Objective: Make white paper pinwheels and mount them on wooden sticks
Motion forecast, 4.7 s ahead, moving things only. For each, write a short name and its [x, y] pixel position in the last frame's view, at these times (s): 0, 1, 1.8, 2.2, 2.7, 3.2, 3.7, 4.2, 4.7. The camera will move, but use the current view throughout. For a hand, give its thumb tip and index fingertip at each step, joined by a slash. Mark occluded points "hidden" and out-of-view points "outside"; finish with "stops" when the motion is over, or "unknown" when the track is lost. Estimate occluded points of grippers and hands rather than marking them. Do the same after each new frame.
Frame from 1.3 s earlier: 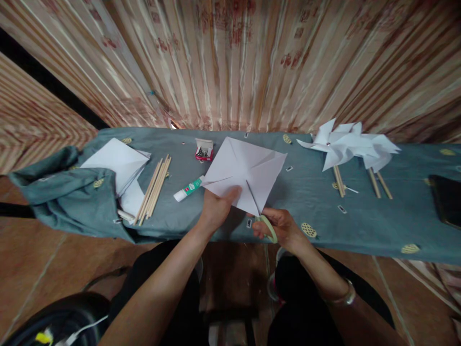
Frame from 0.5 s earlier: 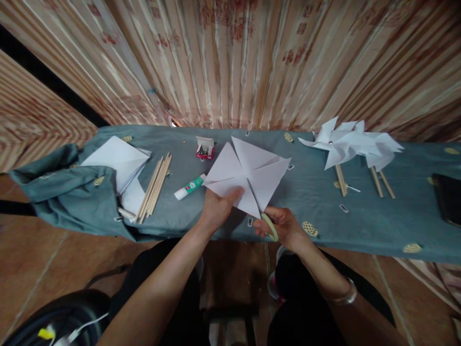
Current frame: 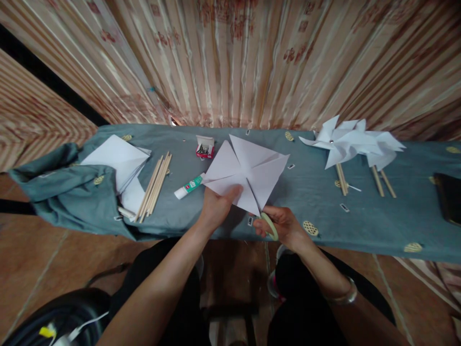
white square paper with diagonal cuts: [244, 173] [251, 190] [248, 196] [248, 196] [247, 194] [248, 197] stops
green-handled scissors: [261, 213] [302, 201] [304, 194] [307, 192] [309, 196] stops
green and white glue stick: [190, 186] [190, 186] [190, 186] [190, 186] [190, 186] [190, 186] [193, 184] [238, 193] [266, 192]
white glue stick cap: [179, 194] [179, 194] [179, 194] [179, 194] [179, 194] [179, 194] [182, 193] [222, 200] [221, 198]
left hand: [242, 186]/[236, 176] [250, 198]/[243, 188] [248, 217]/[255, 204] [250, 220]/[254, 204] [250, 221]/[253, 205] [228, 219]/[232, 208] [191, 193]/[187, 182] [230, 201]/[229, 191] [230, 201]/[228, 191]
right hand: [249, 225]/[253, 226] [297, 211]/[303, 199] [306, 201]/[313, 198] [312, 203]/[317, 193] [259, 205]/[252, 194] [273, 200]/[272, 191] [278, 199]/[278, 183] [258, 204]/[257, 191] [269, 187]/[264, 191]

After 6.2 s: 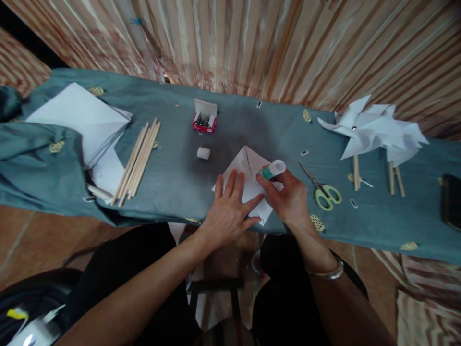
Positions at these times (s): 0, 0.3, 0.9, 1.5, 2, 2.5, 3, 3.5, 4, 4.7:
right hand: [259, 178]/[263, 172] [258, 177]/[262, 173] [255, 178]/[258, 174] [253, 180]/[255, 175] [253, 182]/[256, 178] [256, 184]/[259, 180] [258, 185]/[260, 179] [260, 184]/[261, 179] [261, 182]/[263, 177] [256, 178]/[258, 175]

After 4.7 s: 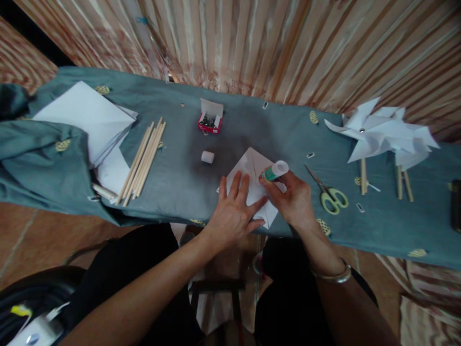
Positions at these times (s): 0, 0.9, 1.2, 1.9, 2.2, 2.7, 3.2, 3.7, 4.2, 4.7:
green and white glue stick: [274, 172] [269, 177] [313, 170] [301, 178] [277, 182] [260, 185] [260, 189] [254, 192] [219, 169] [198, 164]
white glue stick cap: [207, 157] [207, 157] [207, 157] [207, 157] [207, 159] [226, 179] [224, 182] [232, 191] [199, 176] [180, 171]
left hand: [263, 223]/[267, 197] [263, 222]/[267, 196] [262, 222]/[268, 198] [202, 172]/[205, 149] [211, 164]/[215, 156] [230, 182]/[224, 171] [230, 189]/[231, 176] [231, 196]/[238, 184] [210, 180]/[210, 168] [228, 201]/[229, 175]
right hand: [262, 180]/[264, 176] [258, 187]/[261, 183] [301, 172]/[298, 170] [297, 177]/[293, 175] [285, 176]/[277, 177] [271, 186]/[269, 179] [264, 193]/[264, 183] [256, 194]/[255, 187] [278, 182]/[272, 175] [280, 206]/[269, 195]

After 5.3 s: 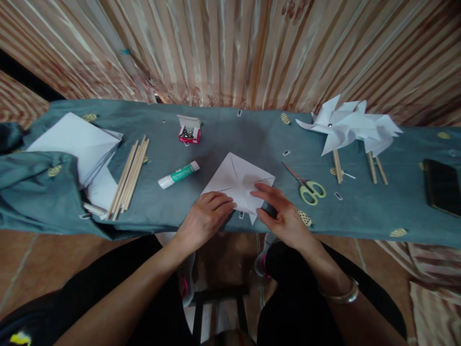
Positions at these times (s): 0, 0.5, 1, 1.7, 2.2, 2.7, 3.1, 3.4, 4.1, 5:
right hand: [258, 209]/[249, 197] [250, 202]/[248, 201] [245, 197]/[244, 197] [245, 197]/[241, 195] [247, 196]/[236, 189] [247, 202]/[236, 190] [250, 201]/[237, 188] [263, 184]/[260, 167] [273, 193]/[271, 185] [271, 217]/[257, 202]

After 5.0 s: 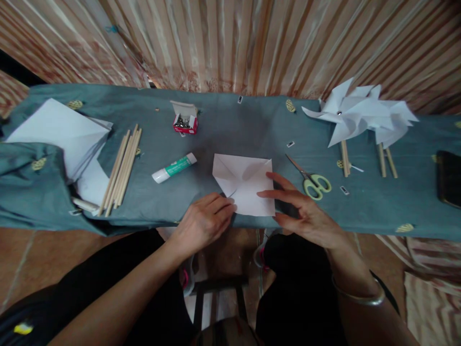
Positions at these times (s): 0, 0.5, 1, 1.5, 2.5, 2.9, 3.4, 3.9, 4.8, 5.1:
left hand: [231, 215]/[237, 210] [232, 215]/[238, 210] [239, 220]/[250, 206] [239, 216]/[247, 207] [239, 216]/[249, 207] [239, 216]/[250, 207] [238, 219]/[250, 207] [242, 213]/[251, 203] stops
right hand: [273, 212]/[259, 197] [263, 205]/[257, 202] [252, 195]/[251, 197] [252, 195]/[253, 197] [250, 192]/[252, 196] [251, 193]/[252, 196] [249, 193]/[251, 196] [248, 192]/[249, 195] [248, 192]/[247, 193] [247, 192]/[245, 190]

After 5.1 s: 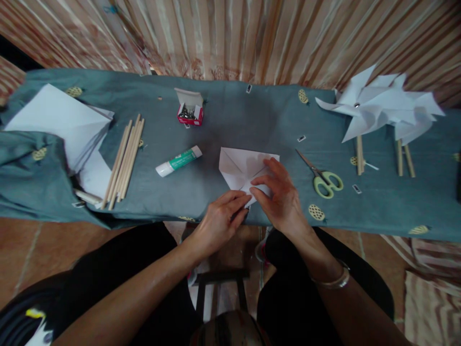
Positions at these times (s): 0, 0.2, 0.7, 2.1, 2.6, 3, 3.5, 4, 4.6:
white square paper with diagonal cuts: [249, 179] [248, 179] [247, 176] [247, 171] [245, 170] [244, 170] [258, 178] stops
left hand: [246, 210]/[256, 199] [246, 210]/[256, 199] [245, 210]/[255, 202] [221, 185]/[233, 182] [249, 208]/[250, 197] [243, 202]/[243, 202] [247, 213]/[247, 211] [248, 215]/[264, 204] [249, 217]/[259, 207]
right hand: [253, 188]/[251, 186] [253, 188]/[247, 185] [255, 195]/[236, 183] [285, 169]/[282, 153] [279, 175]/[279, 178] [289, 181]/[276, 170] [278, 193]/[274, 192] [265, 186]/[262, 188] [261, 185]/[259, 188]

